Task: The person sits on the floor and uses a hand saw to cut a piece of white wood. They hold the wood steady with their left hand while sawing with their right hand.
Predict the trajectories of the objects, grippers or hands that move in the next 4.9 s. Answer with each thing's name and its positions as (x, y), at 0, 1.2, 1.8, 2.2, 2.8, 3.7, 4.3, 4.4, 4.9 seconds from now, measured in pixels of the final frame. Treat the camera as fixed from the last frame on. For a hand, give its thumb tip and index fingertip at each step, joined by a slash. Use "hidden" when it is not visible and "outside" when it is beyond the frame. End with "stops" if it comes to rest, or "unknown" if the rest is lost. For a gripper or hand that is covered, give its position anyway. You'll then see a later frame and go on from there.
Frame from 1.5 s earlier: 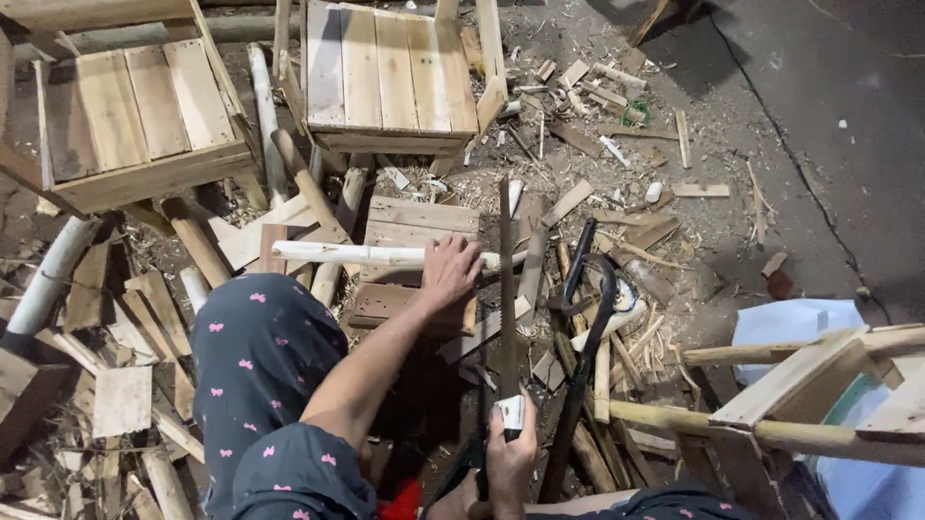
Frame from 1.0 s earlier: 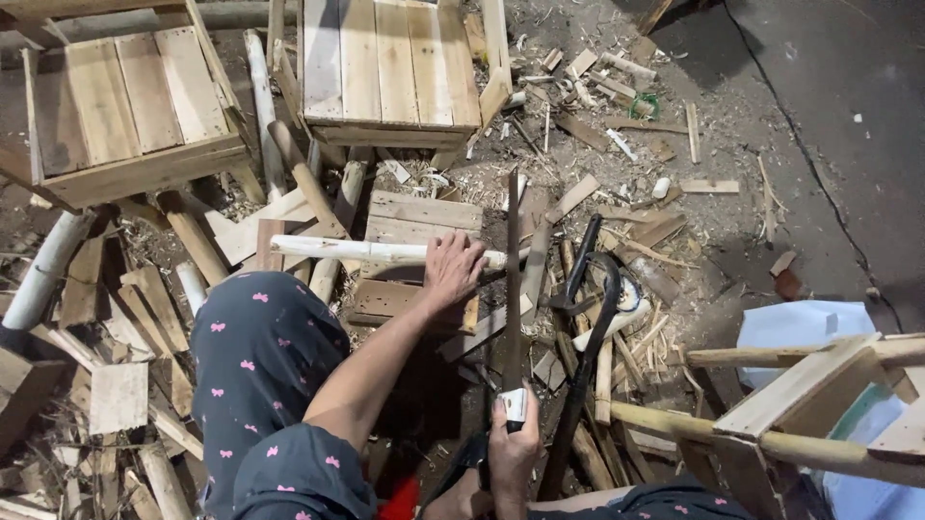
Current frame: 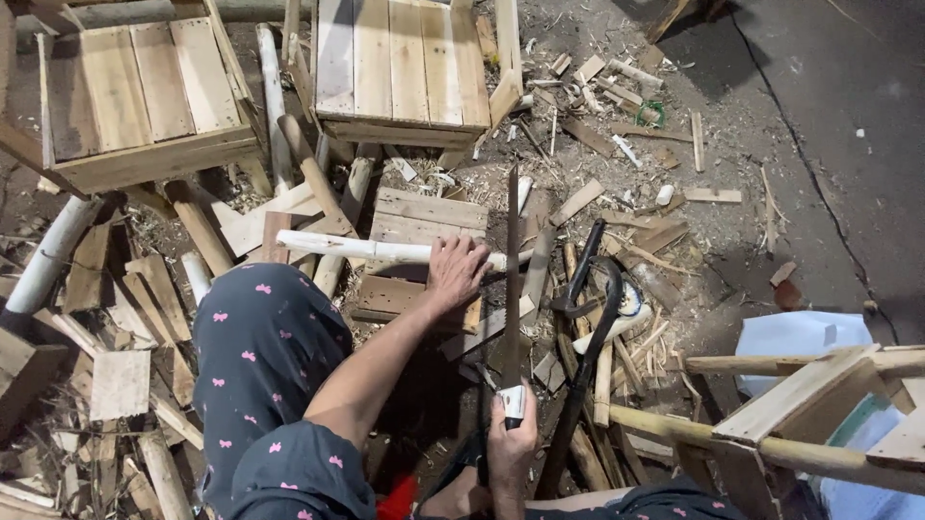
hand saw with white handle: (512, 308) (501, 311) (499, 297) (497, 278) (502, 279) (502, 296) (503, 276) (503, 286) (498, 304)
left hand: (492, 261)/(482, 251) (488, 250)/(471, 250) (477, 243)/(470, 246) (475, 241)/(471, 248) (485, 257)/(471, 256) stops
right hand: (498, 403)/(521, 380) (490, 411)/(511, 385) (485, 390)/(510, 370) (483, 359)/(506, 340) (490, 354)/(513, 328) (492, 392)/(515, 377) (491, 355)/(506, 346) (489, 369)/(503, 356) (481, 400)/(494, 391)

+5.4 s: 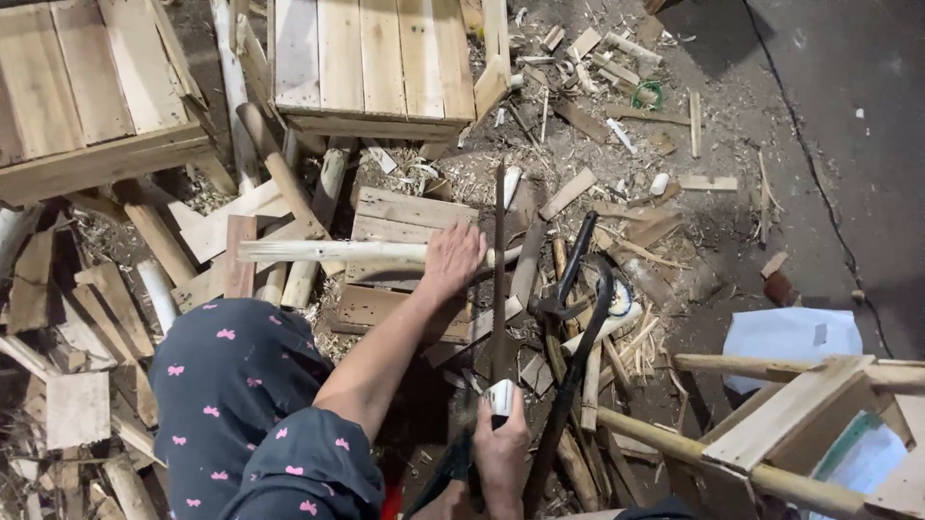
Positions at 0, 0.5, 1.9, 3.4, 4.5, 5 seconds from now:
hand saw with white handle: (499, 300) (497, 294) (500, 278) (499, 312) (501, 288) (504, 278)
white wooden stick: (367, 253) (365, 262) (367, 244) (369, 237) (379, 227) (370, 250)
right hand: (486, 404)/(503, 386) (483, 396)/(496, 381) (487, 372)/(495, 364) (486, 426)/(511, 411) (480, 382)/(511, 370) (489, 378)/(506, 352)

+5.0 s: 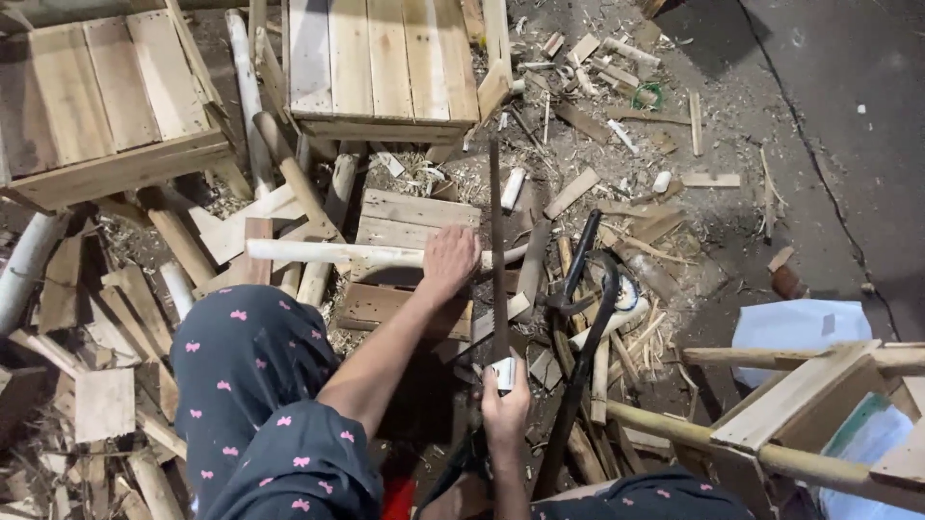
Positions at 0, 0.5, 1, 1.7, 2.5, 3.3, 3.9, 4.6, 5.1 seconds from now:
hand saw with white handle: (500, 277) (500, 274) (500, 269) (498, 268) (501, 295) (498, 302) (498, 251) (501, 304) (502, 336)
right hand: (488, 375)/(504, 350) (485, 372)/(501, 352) (487, 358)/(496, 347) (489, 355)/(497, 351) (488, 391)/(493, 384) (486, 399)/(491, 399) (487, 351)/(491, 347) (495, 410)/(516, 399) (497, 447)/(511, 426)

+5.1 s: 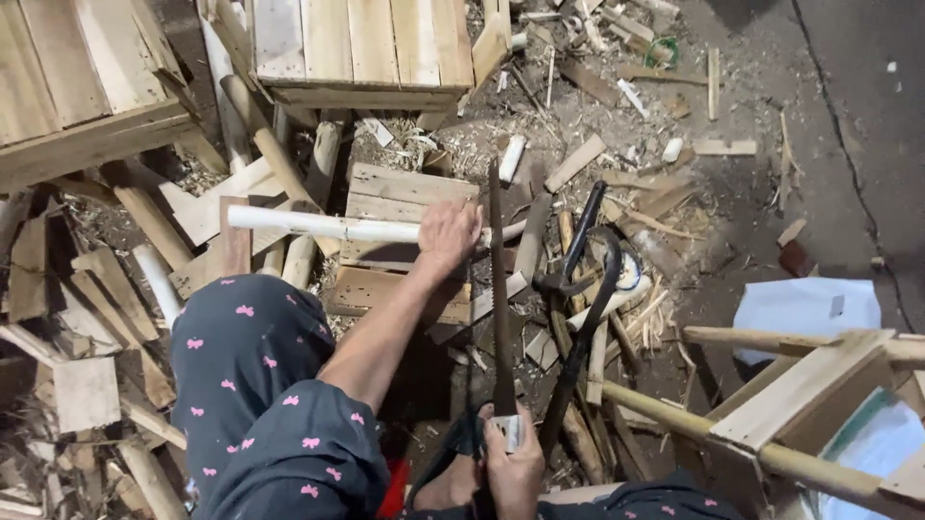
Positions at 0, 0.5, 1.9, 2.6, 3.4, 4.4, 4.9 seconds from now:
hand saw with white handle: (500, 315) (496, 314) (496, 308) (499, 264) (497, 256) (496, 258) (505, 267)
white wooden stick: (358, 230) (365, 226) (363, 227) (364, 242) (364, 223) (364, 221) (373, 214)
left hand: (476, 207)/(463, 220) (481, 207)/(463, 225) (472, 207)/(466, 216) (475, 227)/(478, 211) (470, 232)/(465, 211) (473, 205)/(456, 206) (471, 206)/(463, 208)
right hand: (492, 430)/(506, 407) (479, 431)/(498, 407) (480, 418)/(501, 407) (486, 366)/(490, 372) (478, 357)/(497, 335) (476, 358)/(494, 335) (487, 371)/(497, 362)

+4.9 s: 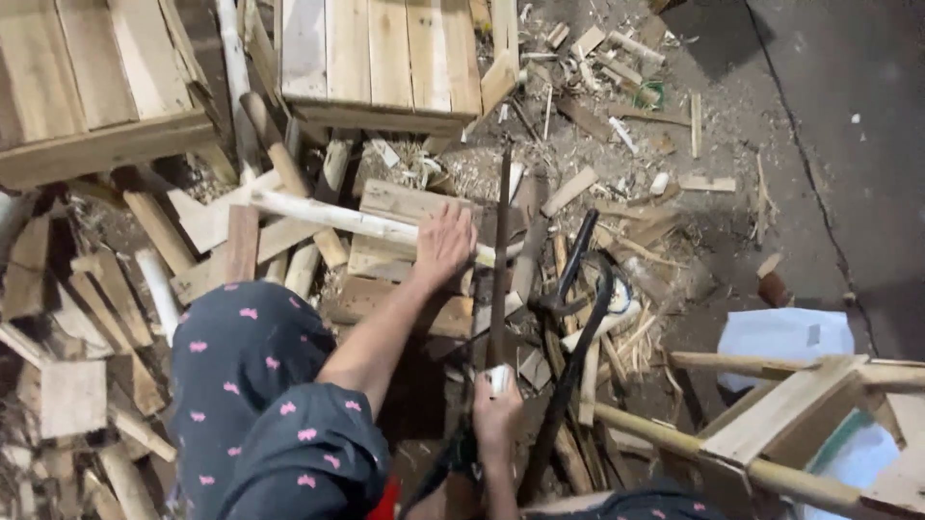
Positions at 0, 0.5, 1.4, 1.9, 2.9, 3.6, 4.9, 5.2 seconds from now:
hand saw with white handle: (500, 279) (497, 268) (499, 269) (503, 255) (505, 327) (510, 334) (511, 341) (514, 359)
white wooden stick: (374, 227) (368, 222) (371, 231) (376, 237) (366, 243) (370, 241) (369, 251) (372, 253)
left hand: (468, 222)/(461, 224) (476, 224)/(464, 226) (477, 227)/(467, 230) (480, 232)/(471, 237) (472, 233)/(459, 235) (480, 243)/(468, 232) (479, 245)/(465, 244) (483, 245)/(468, 246)
right hand: (482, 380)/(492, 371) (478, 363)/(490, 351) (483, 356)/(501, 343) (482, 334)/(495, 324) (503, 437)/(520, 397) (505, 443)/(526, 409) (515, 455)/(531, 410) (518, 491)/(536, 456)

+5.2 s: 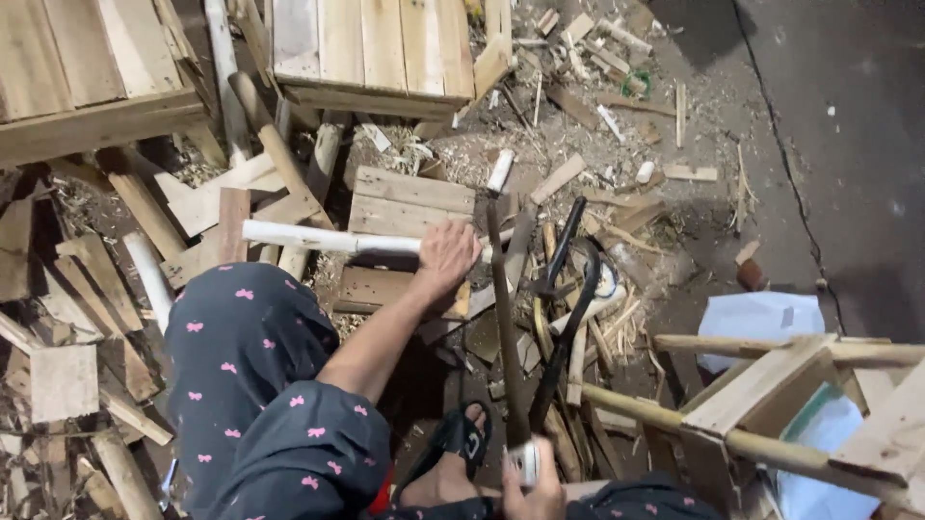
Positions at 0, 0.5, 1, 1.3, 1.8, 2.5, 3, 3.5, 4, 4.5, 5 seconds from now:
hand saw with white handle: (507, 347) (506, 296) (505, 270) (513, 332) (507, 287) (499, 260) (500, 257) (505, 260) (501, 251) (502, 247) (509, 301)
white wooden stick: (366, 243) (370, 255) (379, 259) (377, 258) (379, 262) (374, 245) (377, 238) stops
left hand: (477, 235)/(462, 235) (472, 242)/(465, 240) (479, 246)/(470, 245) (476, 242)/(468, 244) (480, 256)/(472, 237) (474, 239)/(470, 226) (478, 262)/(472, 243) (454, 266)/(460, 239) (482, 237)/(468, 230) (483, 228)/(470, 229) (483, 226)/(472, 230)
right hand: (512, 473)/(529, 440) (511, 393)/(521, 374) (499, 350)/(519, 338) (519, 439)/(542, 417) (511, 383)/(524, 361) (492, 344)/(512, 337) (483, 342)/(498, 337) (487, 341)/(499, 334) (483, 333)/(494, 326) (482, 329)/(496, 326) (507, 397)/(517, 390)

